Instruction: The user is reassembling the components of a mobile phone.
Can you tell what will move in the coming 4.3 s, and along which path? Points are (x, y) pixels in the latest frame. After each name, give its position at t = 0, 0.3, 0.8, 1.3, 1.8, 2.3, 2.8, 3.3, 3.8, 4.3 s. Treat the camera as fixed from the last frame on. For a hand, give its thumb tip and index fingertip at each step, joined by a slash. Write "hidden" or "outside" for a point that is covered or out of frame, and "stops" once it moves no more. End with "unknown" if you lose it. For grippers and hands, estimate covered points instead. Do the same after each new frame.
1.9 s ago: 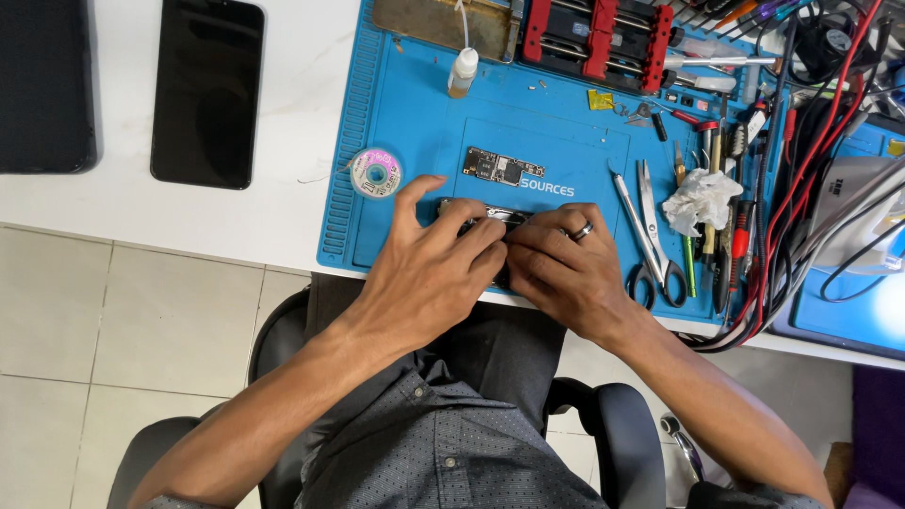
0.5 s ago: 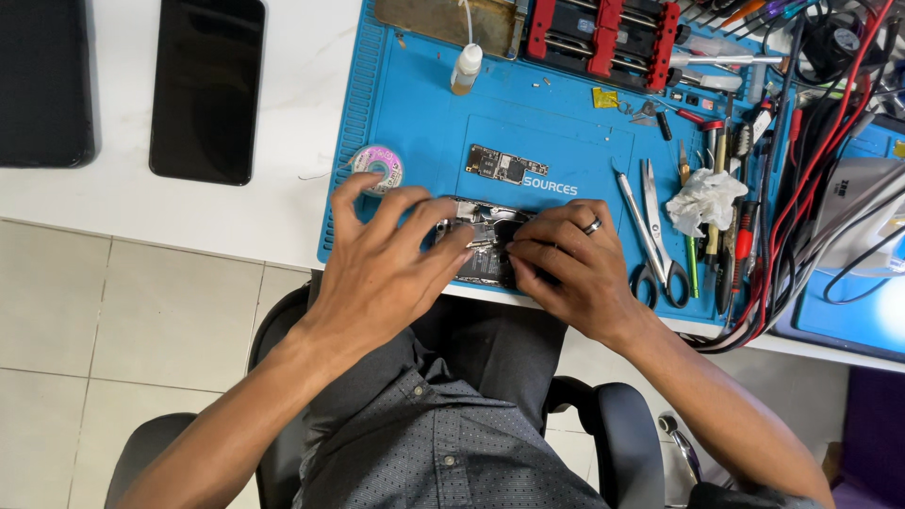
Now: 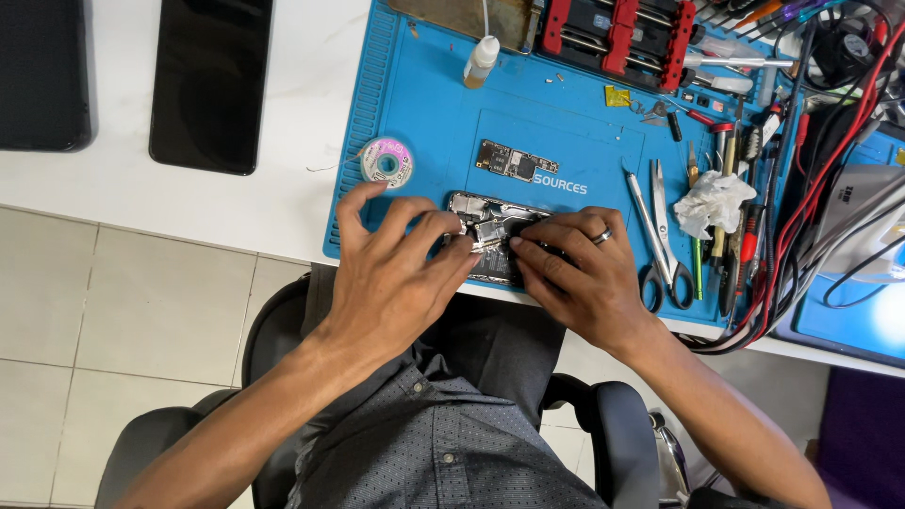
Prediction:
left hand: (474, 252)/(462, 255) (472, 241)/(461, 257) (474, 246)/(457, 264) (480, 255)/(458, 275) (470, 249)/(455, 273) (465, 246)/(457, 266) (460, 246)/(457, 272) (455, 248)/(458, 266) (450, 247)/(457, 268) (463, 257)/(458, 291)
right hand: (518, 263)/(515, 252) (513, 280)/(510, 257) (515, 274)/(511, 253) (515, 256)/(512, 247) (513, 252)/(515, 252) (520, 252)/(521, 255) (519, 248)/(524, 257) (517, 256)/(514, 261) (505, 287)/(507, 261) (502, 283)/(507, 261)

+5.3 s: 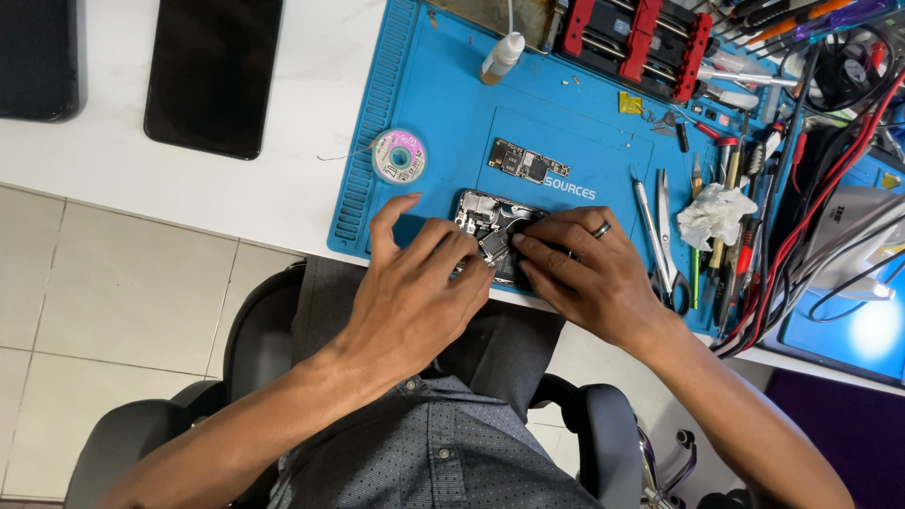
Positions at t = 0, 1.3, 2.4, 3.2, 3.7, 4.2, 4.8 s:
left hand: (487, 261)/(470, 288) (467, 262)/(463, 287) (465, 262)/(469, 282) (514, 244)/(510, 230) (573, 344)/(560, 330) (510, 465)/(387, 420) outside/(520, 477)
right hand: (520, 268)/(517, 247) (530, 293)/(519, 259) (515, 285)/(515, 260) (533, 279)/(523, 260) (534, 283)/(526, 265) (515, 290)/(522, 265) (521, 300)/(529, 271)

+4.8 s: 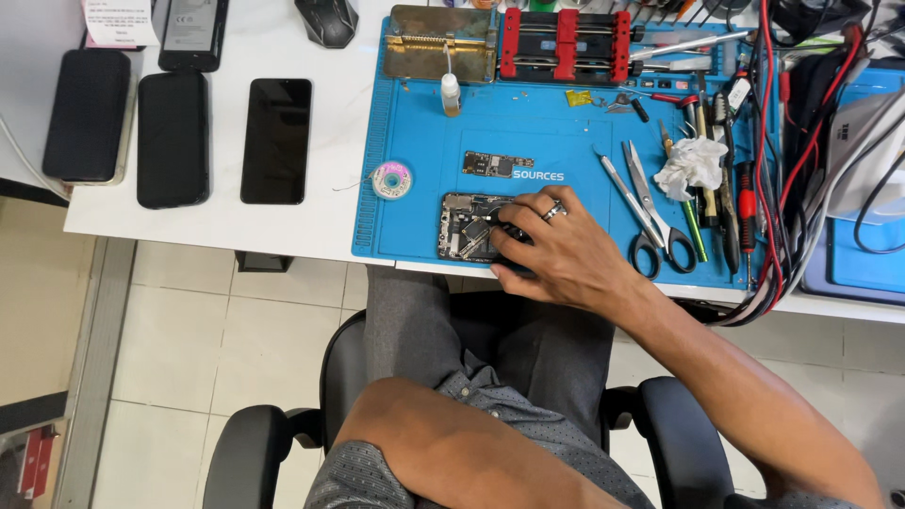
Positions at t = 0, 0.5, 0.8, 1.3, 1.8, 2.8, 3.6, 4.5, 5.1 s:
left hand: (551, 474)/(528, 439) (500, 287)/(499, 279) (471, 236)/(460, 228) (481, 241)/(457, 229) (483, 241)/(460, 225) (483, 241)/(460, 225) (368, 250)/(347, 261) (366, 250)/(350, 263) (463, 258)/(453, 251)
right hand: (491, 270)/(494, 246) (502, 294)/(494, 245) (496, 280)/(491, 247) (493, 273)/(490, 248) (495, 276)/(487, 249) (492, 264)/(489, 247) (507, 258)/(494, 249) (497, 250)/(490, 238) (500, 230)/(500, 228)

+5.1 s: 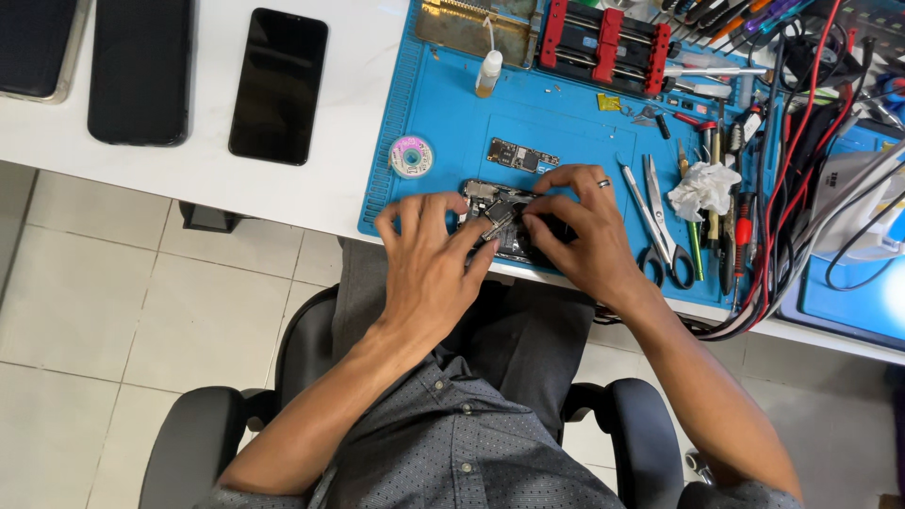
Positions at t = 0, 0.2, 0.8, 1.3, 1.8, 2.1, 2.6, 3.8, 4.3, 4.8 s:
phone logic board with dark shield: (498, 218) (497, 216) (506, 206) (526, 209) (526, 210) (523, 212) (509, 216) (510, 206) stops
left hand: (494, 247)/(485, 238) (492, 243)/(486, 237) (516, 230)/(515, 219) (523, 226)/(519, 223) (521, 225)/(518, 228) (515, 227)/(512, 226) (518, 237)/(515, 235) stops
right hand: (529, 222)/(529, 221) (533, 221)/(532, 222) (530, 226)/(530, 222) (597, 213)/(588, 204) (589, 223)/(580, 215) (545, 229)/(538, 221) (529, 230)/(526, 224) (544, 237)/(534, 227) stops

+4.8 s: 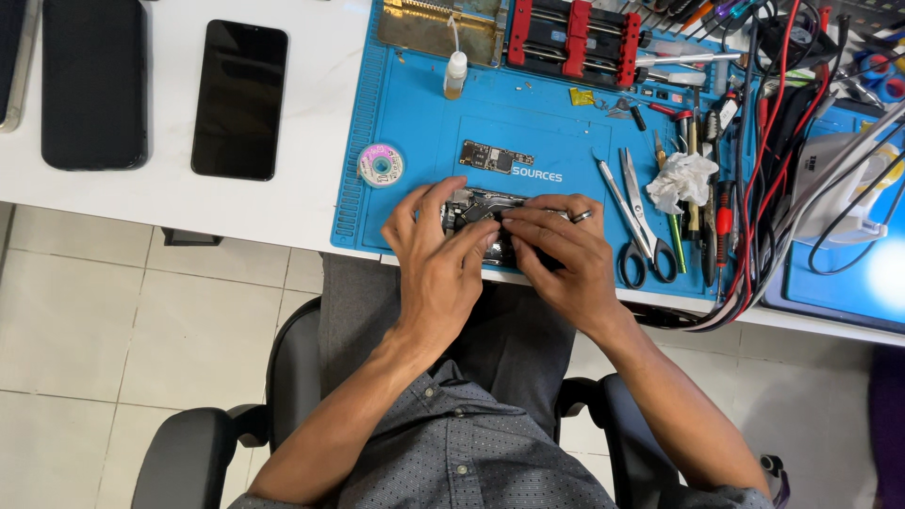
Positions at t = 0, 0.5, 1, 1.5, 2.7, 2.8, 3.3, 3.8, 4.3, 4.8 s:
red multimeter probe: hidden hidden hidden hidden (727, 405) (724, 412) (691, 475) (472, 369) (439, 254) (451, 249)
black multimeter probe: hidden hidden hidden hidden (724, 409) (723, 416) (709, 486) (664, 420) (566, 265) (551, 271)
left hand: (495, 239)/(497, 243) (495, 240)/(497, 243) (490, 238)/(497, 240) (494, 232)/(497, 237) outside outside outside/(641, 474) (508, 355)/(510, 345) (478, 239)/(483, 234) (490, 247)/(484, 241)
right hand: (516, 243)/(503, 233) (515, 243)/(504, 234) (518, 244)/(505, 236) (524, 245)/(513, 235) (762, 382)/(756, 398) (730, 400)/(729, 400) (699, 494)/(653, 409) (675, 456)/(636, 392) (525, 246)/(528, 215) (513, 246)/(513, 220)

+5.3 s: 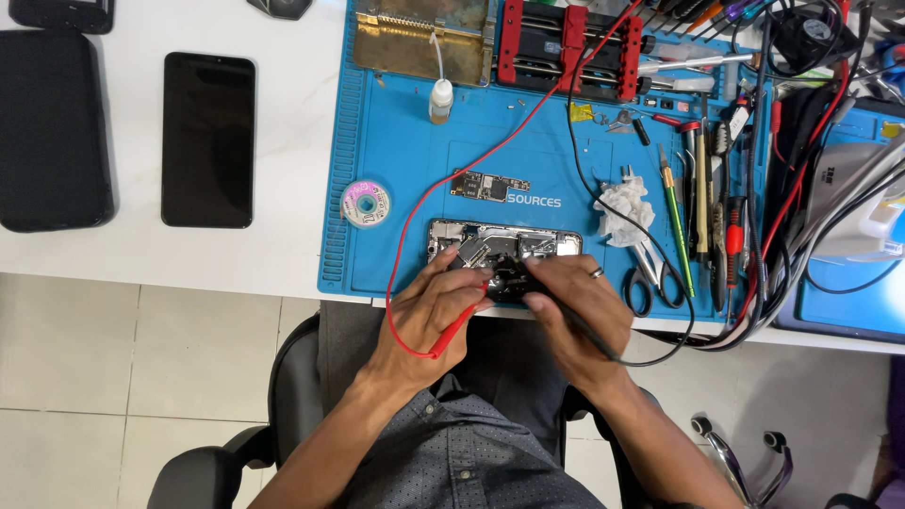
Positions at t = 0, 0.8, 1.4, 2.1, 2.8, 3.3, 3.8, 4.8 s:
red multimeter probe: (457, 324) (448, 322) (446, 317) (452, 312) (455, 270) (460, 253) (464, 256) (467, 274)
black multimeter probe: (577, 322) (577, 308) stops
left hand: (491, 305)/(487, 302) (486, 303)/(480, 303) (486, 300)/(479, 301) (488, 301)/(481, 302) (495, 286)/(483, 281) (493, 270)/(485, 262) (497, 274)/(487, 267) (501, 289)/(491, 282)
right hand: (528, 293)/(526, 270) (530, 284)/(523, 291) (529, 285)/(523, 294) (523, 288)/(519, 294) (521, 284)/(518, 292) stops

